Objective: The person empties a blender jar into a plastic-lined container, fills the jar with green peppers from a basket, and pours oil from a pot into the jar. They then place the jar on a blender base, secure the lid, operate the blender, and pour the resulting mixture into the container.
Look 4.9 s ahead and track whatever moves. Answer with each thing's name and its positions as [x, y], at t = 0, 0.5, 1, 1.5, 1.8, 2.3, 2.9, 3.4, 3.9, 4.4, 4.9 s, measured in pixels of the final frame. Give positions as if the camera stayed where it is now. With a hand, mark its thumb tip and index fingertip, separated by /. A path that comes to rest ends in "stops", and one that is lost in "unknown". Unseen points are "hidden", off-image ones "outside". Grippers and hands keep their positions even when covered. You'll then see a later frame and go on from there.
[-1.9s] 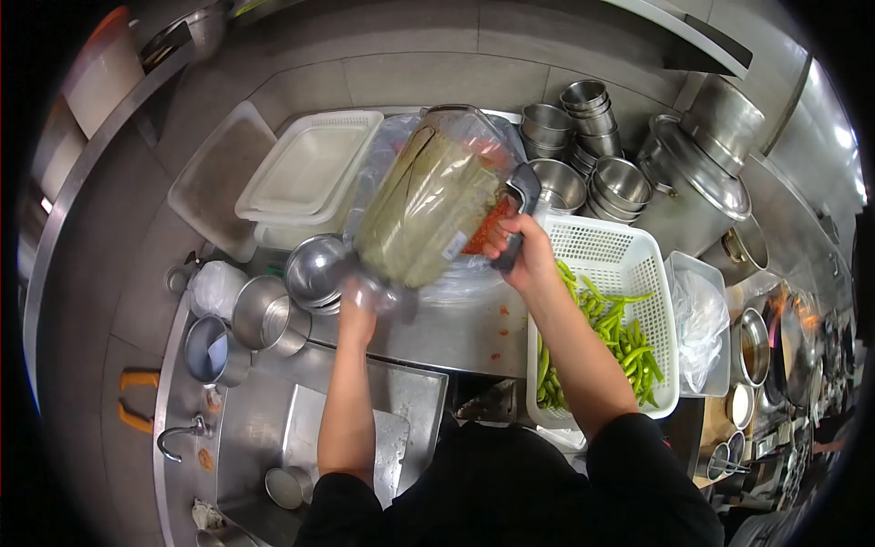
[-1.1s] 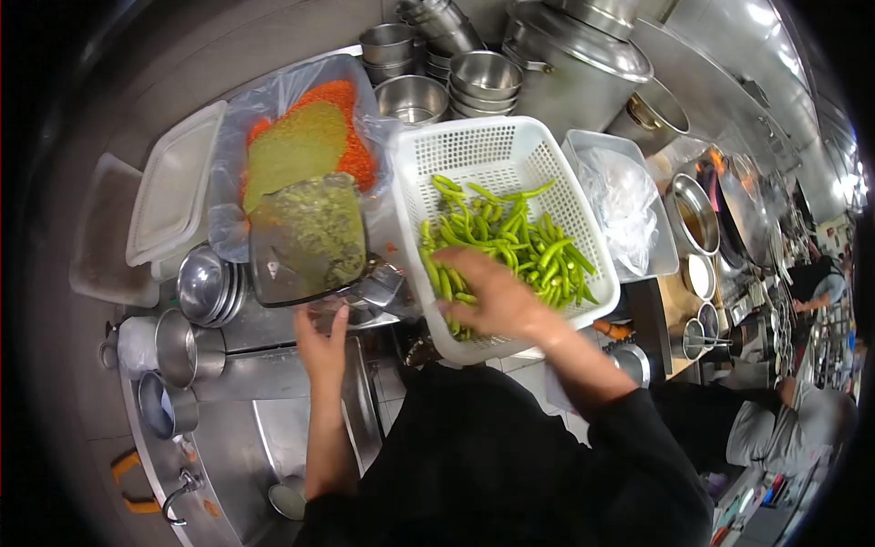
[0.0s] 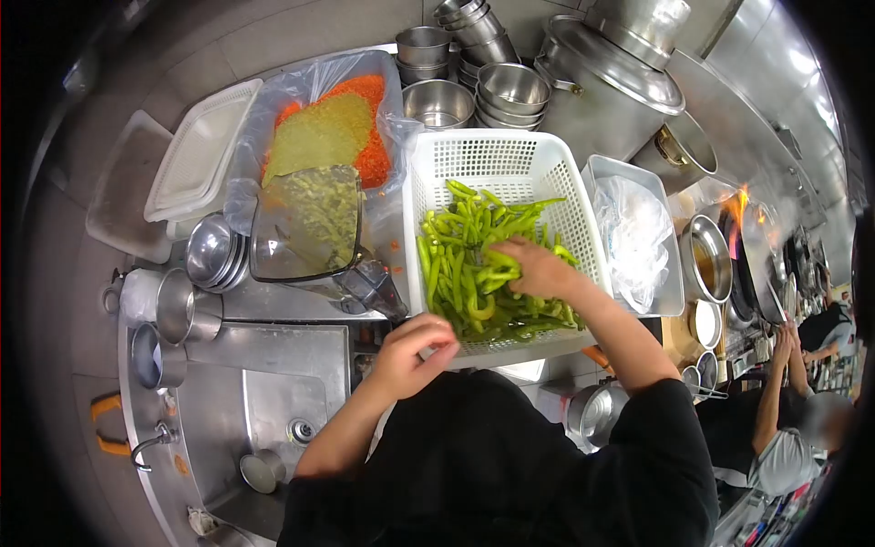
handful of green peppers: [517, 260] [516, 170] [287, 154] [326, 254] [326, 254] [326, 254] [326, 254] [326, 254] hidden hidden hidden
handful of green peppers: hidden hidden hidden hidden hidden [463, 218] [510, 177] [252, 112] [314, 249] stops
single green pepper: hidden hidden hidden hidden hidden hidden hidden [244, 213] [333, 273] [333, 273] hidden
left hand: [458, 343]/[451, 337] [242, 205]/[259, 190] [139, 152]/[201, 122] [373, 328]/[369, 291] [465, 346]/[451, 347] [461, 347]/[446, 348] [431, 370]/[427, 364] [137, 205]/[169, 154] [253, 174]/[266, 165] [345, 286]/[328, 261] [308, 333]/[321, 341]
right hand: [514, 284]/[491, 242] [518, 195]/[492, 150] [237, 171]/[236, 123] [462, 172]/[461, 155] [494, 215]/[526, 204] [448, 232]/[480, 188] [498, 185]/[510, 153] [236, 124]/[241, 45] [304, 201]/[302, 171] [465, 265]/[465, 238] [452, 291]/[435, 244]

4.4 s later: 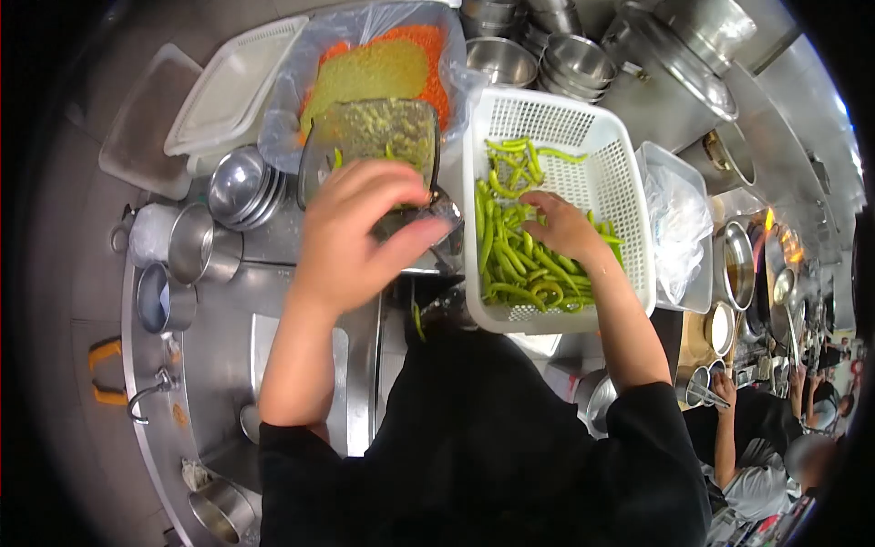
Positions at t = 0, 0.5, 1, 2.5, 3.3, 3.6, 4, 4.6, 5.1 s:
handful of green peppers: hidden [511, 233] [533, 243] [362, 27] [378, 155] [382, 161] [368, 160] stops
handful of green peppers: hidden hidden hidden hidden hidden hidden [523, 171] [536, 202] [528, 52]
left hand: [443, 222]/[415, 193] [362, 277]/[374, 288] [496, 310]/[481, 300] [142, 90]/[209, 41] [363, 148]/[354, 147] [371, 142]/[358, 128] [533, 320]/[526, 307] [529, 314]/[521, 308] [238, 204]/[276, 179]
right hand: [524, 225]/[525, 199] [502, 251]/[489, 200] [506, 250]/[541, 207] [335, 29]/outside [402, 160]/[392, 142] [454, 100]/[435, 70] [507, 154]/[522, 134] [543, 211]/[540, 182] [506, 56]/[486, 19]

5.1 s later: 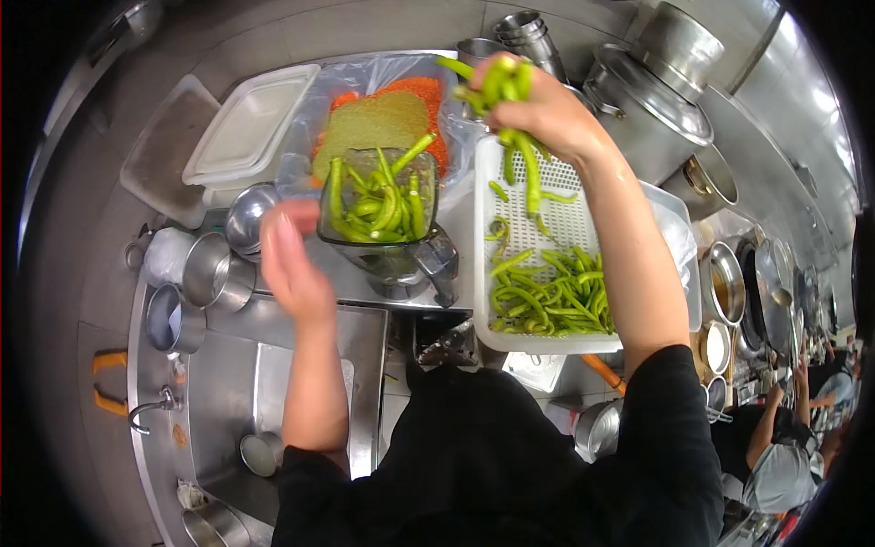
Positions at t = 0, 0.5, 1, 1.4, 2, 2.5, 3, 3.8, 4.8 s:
handful of green peppers: [506, 109] [369, 210] [380, 197] [382, 201] [350, 256] hidden hidden hidden hidden
single green pepper: hidden hidden hidden hidden hidden [387, 377] [387, 377] [437, 397] [219, 459]
left hand: [279, 223]/[308, 208] [326, 172]/[316, 147] [391, 206]/[385, 182] [373, 204]/[367, 169] [326, 345]/[297, 302] [446, 438]/[439, 440] [402, 382]/[402, 390] [456, 411]/[451, 408] [171, 403]/[160, 395]
right hand: [490, 113]/[474, 83] [363, 219]/[342, 182] [425, 253]/[415, 189] [410, 162]/[420, 145] [456, 329]/[439, 313] [515, 413]/[516, 416] [486, 379]/[487, 378] [462, 401]/[462, 399] [234, 444]/[242, 443]

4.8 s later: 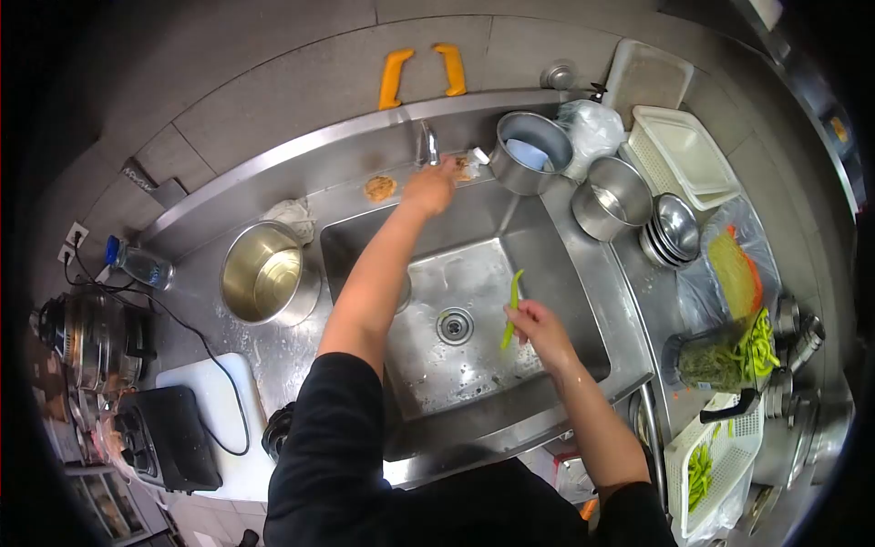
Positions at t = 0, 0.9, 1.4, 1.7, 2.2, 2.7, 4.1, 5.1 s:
clear blender jar: [720, 358] [720, 358] [720, 358] [720, 358] [720, 358] [720, 358] [719, 359] [236, 404]
single green pepper: [511, 309] [433, 225] [497, 322] [506, 361] [800, 353] [792, 383] hidden hidden
left hand: [451, 179]/[445, 157] [413, 180]/[414, 185] [453, 162]/[461, 180] [436, 144]/[455, 152] [453, 250]/[462, 259] [794, 382]/[802, 356] [668, 486]/[690, 466] [258, 489]/[239, 476]
right hand: [509, 308]/[507, 314] [435, 228]/[433, 226] [504, 329]/[508, 330] [509, 374]/[508, 367] [779, 371]/[786, 361] [763, 387]/[765, 384] [731, 431]/[742, 421] [269, 424]/[275, 398]

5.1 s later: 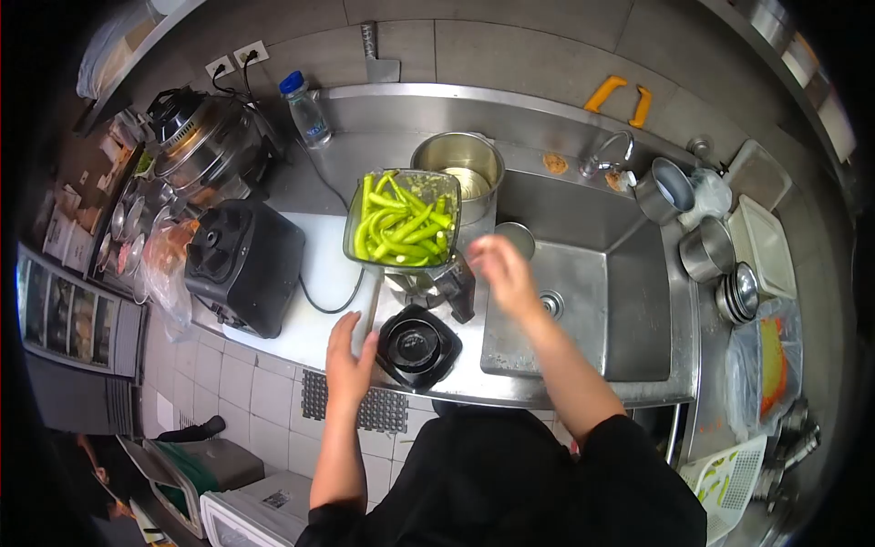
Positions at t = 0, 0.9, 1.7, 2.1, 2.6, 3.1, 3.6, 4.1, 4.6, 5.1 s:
steel oil pot: [459, 170] [500, 155] [443, 109] [408, 121] [386, 134] [371, 136] [358, 124] [524, 120] [569, 266] [586, 274]
left hand: [373, 332]/[356, 313] [356, 450]/[355, 450] [348, 449]/[349, 452] [347, 453]/[348, 457] [348, 451]/[350, 454] [355, 450]/[357, 454] [355, 449]/[357, 453] [356, 451]/[357, 455] [363, 449]/[362, 454] [395, 421]/[389, 427]
right hand: [477, 254]/[478, 244] [551, 148]/[558, 150] [520, 74]/[535, 70] [472, 76]/[486, 68] [443, 85]/[447, 81] [417, 103]/[403, 91] [397, 98]/[376, 90] [578, 139]/[588, 147] [587, 283]/[587, 287] [592, 297]/[591, 305]

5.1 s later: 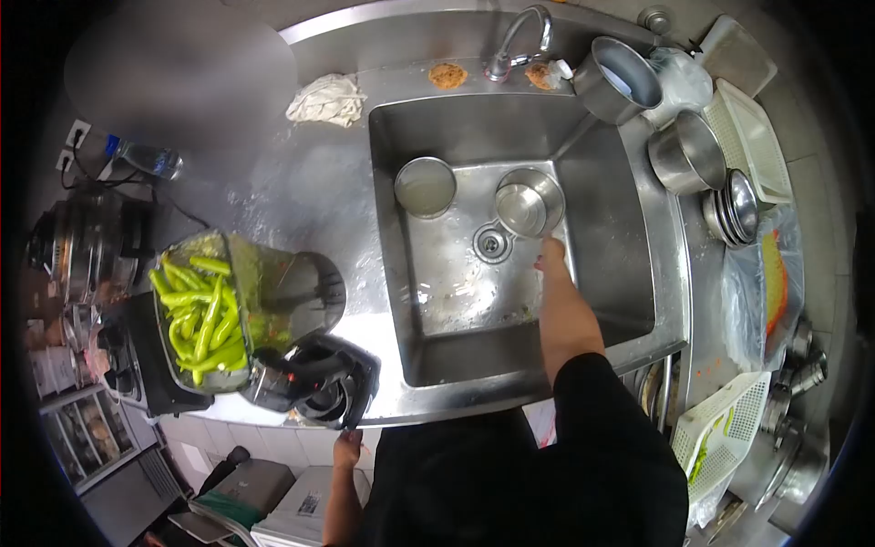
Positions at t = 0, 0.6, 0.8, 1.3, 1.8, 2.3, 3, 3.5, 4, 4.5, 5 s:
large square metal oil tin: hidden [570, 421] [570, 421] [570, 421] [570, 421] [570, 426] [557, 432] [537, 467] [523, 470] [556, 531] [450, 416]
left hand: [359, 428]/[357, 432] [350, 444]/[349, 424] [339, 438]/[346, 421] [434, 472]/[435, 460] [351, 412]/[345, 412] [401, 411]/[396, 410] [384, 465]/[379, 465] [461, 428]/[453, 430] [426, 460]/[439, 454] outside/[395, 535] [355, 541]/[365, 515]
right hand: [543, 227]/[544, 234] [447, 413]/[447, 403] [485, 472]/[487, 467] [471, 513]/[473, 512] [542, 481]/[545, 479] [580, 426]/[580, 425] [572, 434]/[571, 434] [562, 493]/[555, 500] outside unknown

